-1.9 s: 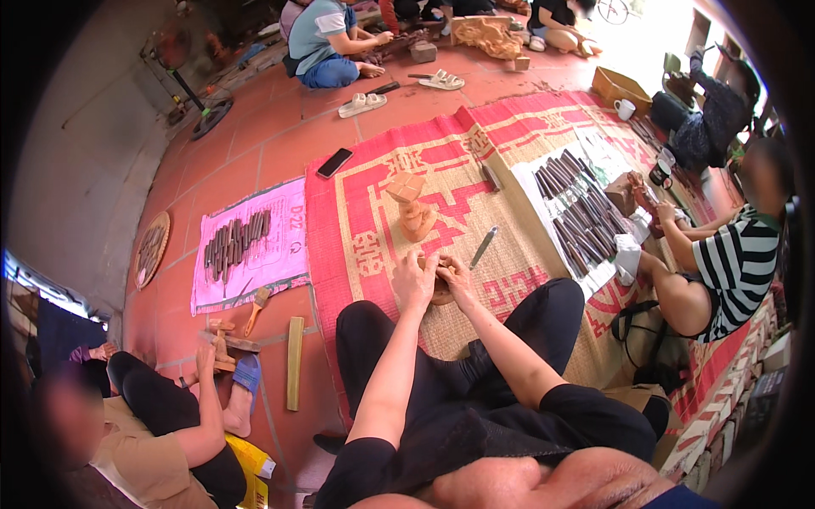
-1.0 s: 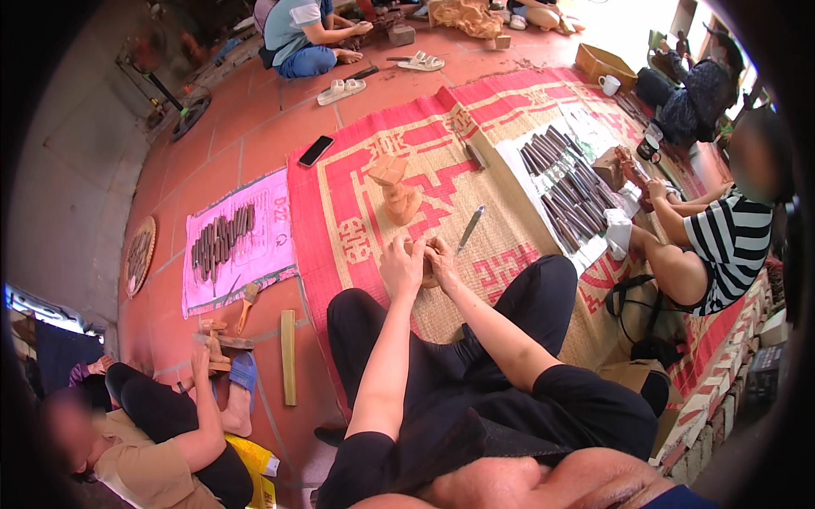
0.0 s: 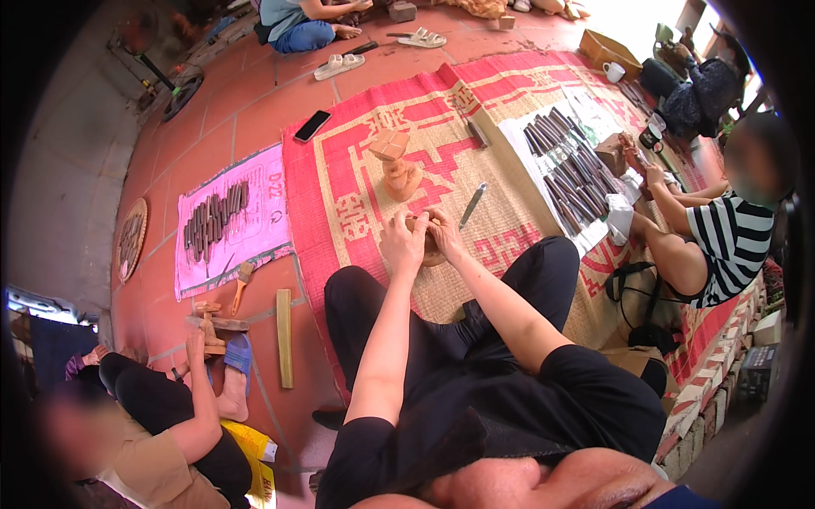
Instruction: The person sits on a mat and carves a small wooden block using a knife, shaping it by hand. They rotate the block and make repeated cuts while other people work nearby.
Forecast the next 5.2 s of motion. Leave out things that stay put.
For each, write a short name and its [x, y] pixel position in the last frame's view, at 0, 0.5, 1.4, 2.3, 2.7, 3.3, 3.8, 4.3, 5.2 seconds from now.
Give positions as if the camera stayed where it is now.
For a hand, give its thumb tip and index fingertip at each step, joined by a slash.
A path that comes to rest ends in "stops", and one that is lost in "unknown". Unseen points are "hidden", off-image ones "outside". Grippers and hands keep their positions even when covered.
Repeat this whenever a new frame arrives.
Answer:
small pale wooden figurine block: [429, 241] [427, 243] [422, 241] [408, 236] [410, 235] [422, 237] stops
dark-handled carving knife: hidden [440, 236] [435, 235] [416, 248] [416, 250] [436, 250] [444, 250] [443, 248] [433, 255]
left hand: [426, 217]/[408, 216] [424, 220]/[407, 220] [415, 219]/[401, 218] [394, 215]/[385, 218] [396, 215]/[386, 219] [406, 214]/[394, 216] [413, 215]/[401, 217] stops
right hand: [419, 220]/[422, 216] [434, 226]/[440, 225] [435, 227]/[440, 224] [410, 245]/[422, 238] [417, 245]/[425, 236] [428, 245]/[436, 236] [439, 242]/[444, 231] [439, 244]/[449, 239] [429, 251]/[434, 239]

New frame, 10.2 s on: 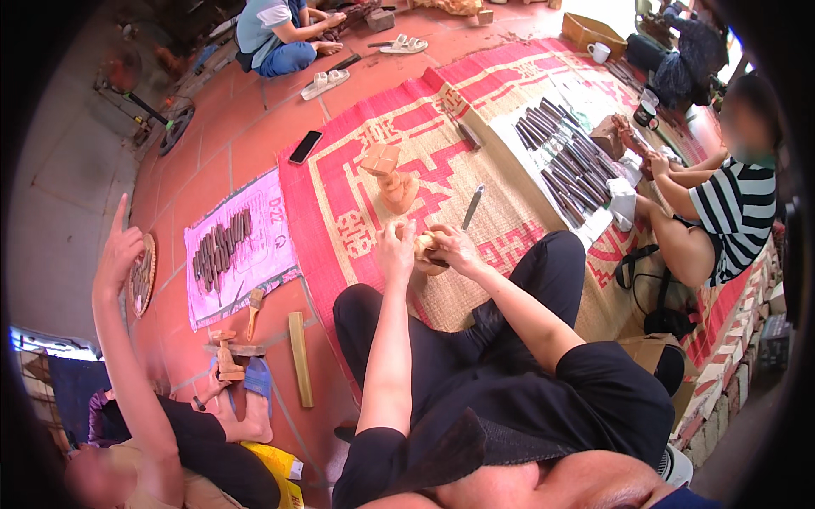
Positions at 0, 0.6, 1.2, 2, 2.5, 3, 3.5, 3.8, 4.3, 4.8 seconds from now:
dark-handled carving knife: [437, 261] [448, 257] [434, 262] [436, 266] [448, 260] [450, 259] [443, 261] [453, 264] [441, 262] [432, 265]
right hand: [432, 256]/[428, 236] [442, 255]/[446, 243] [429, 257]/[429, 243] [432, 263]/[429, 247] [442, 255]/[441, 242] [444, 257]/[441, 241] [437, 259]/[434, 242] [446, 259]/[446, 246] [437, 257]/[435, 243] [426, 261]/[426, 250]

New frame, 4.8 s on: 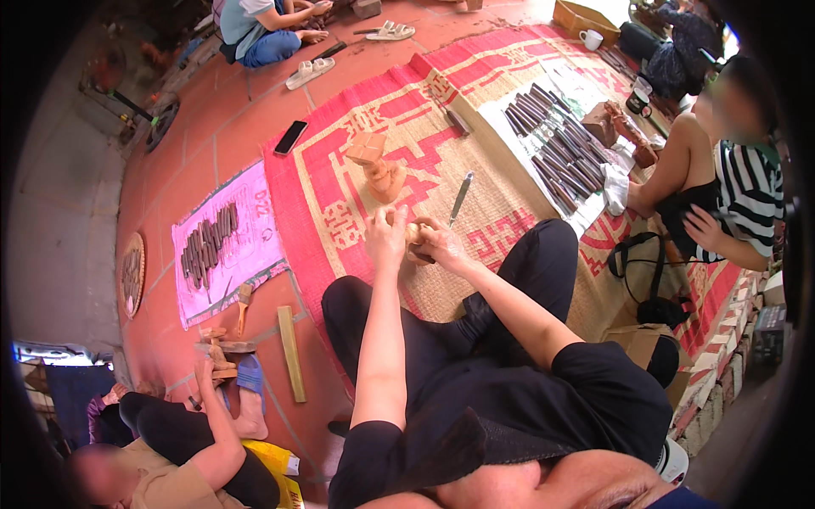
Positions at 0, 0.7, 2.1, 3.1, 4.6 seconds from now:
dark-handled carving knife: [423, 255] [424, 256] [443, 248] [424, 255] [424, 250]
left hand: [404, 208]/[391, 212] [412, 209]/[397, 211] [422, 209]/[405, 210] [408, 209]/[394, 211] [420, 210]/[403, 211]
right hand: [417, 250]/[417, 239] [417, 249]/[418, 238] [438, 240]/[438, 231] [418, 250]/[416, 238] [424, 239]/[424, 225]

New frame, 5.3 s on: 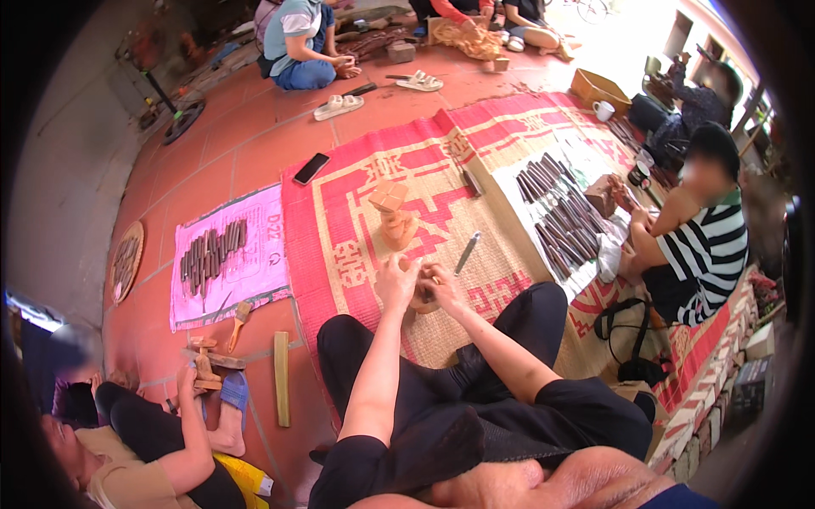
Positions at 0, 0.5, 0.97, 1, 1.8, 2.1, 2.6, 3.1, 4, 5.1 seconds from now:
right hand: [428, 280]/[430, 268] [429, 286]/[431, 278] [435, 287]/[433, 280] [436, 285]/[435, 278] [437, 285]/[441, 280] [435, 290]/[437, 281] [431, 291]/[436, 286] [431, 292]/[432, 285] stops

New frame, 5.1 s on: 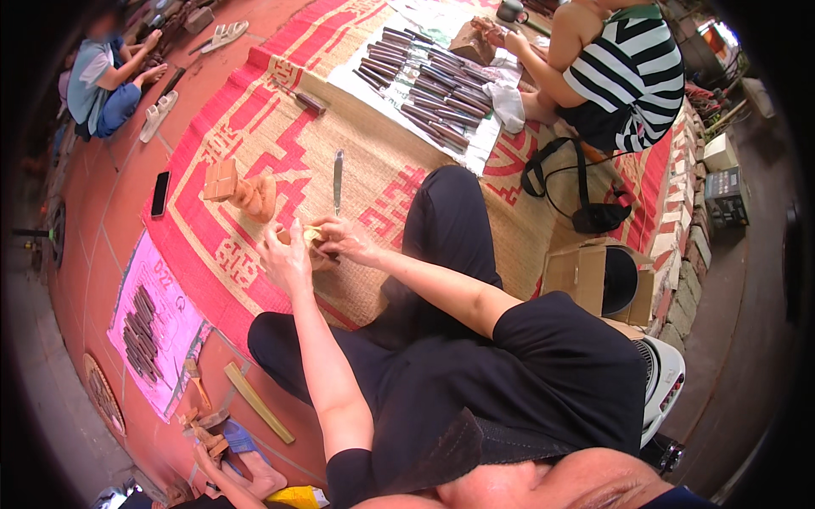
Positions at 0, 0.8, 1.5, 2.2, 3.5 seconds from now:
dark-handled carving knife: [327, 253] [330, 249] [326, 236] [330, 230] [333, 242]
left hand: [297, 222]/[278, 228] [312, 231]/[281, 221] [275, 245]/[260, 238] [273, 247]/[259, 241] [273, 240]/[258, 236]
right hand: [323, 251]/[324, 240] [327, 239]/[322, 228] [320, 237]/[323, 234] [324, 231]/[329, 224] [323, 240]/[320, 229]

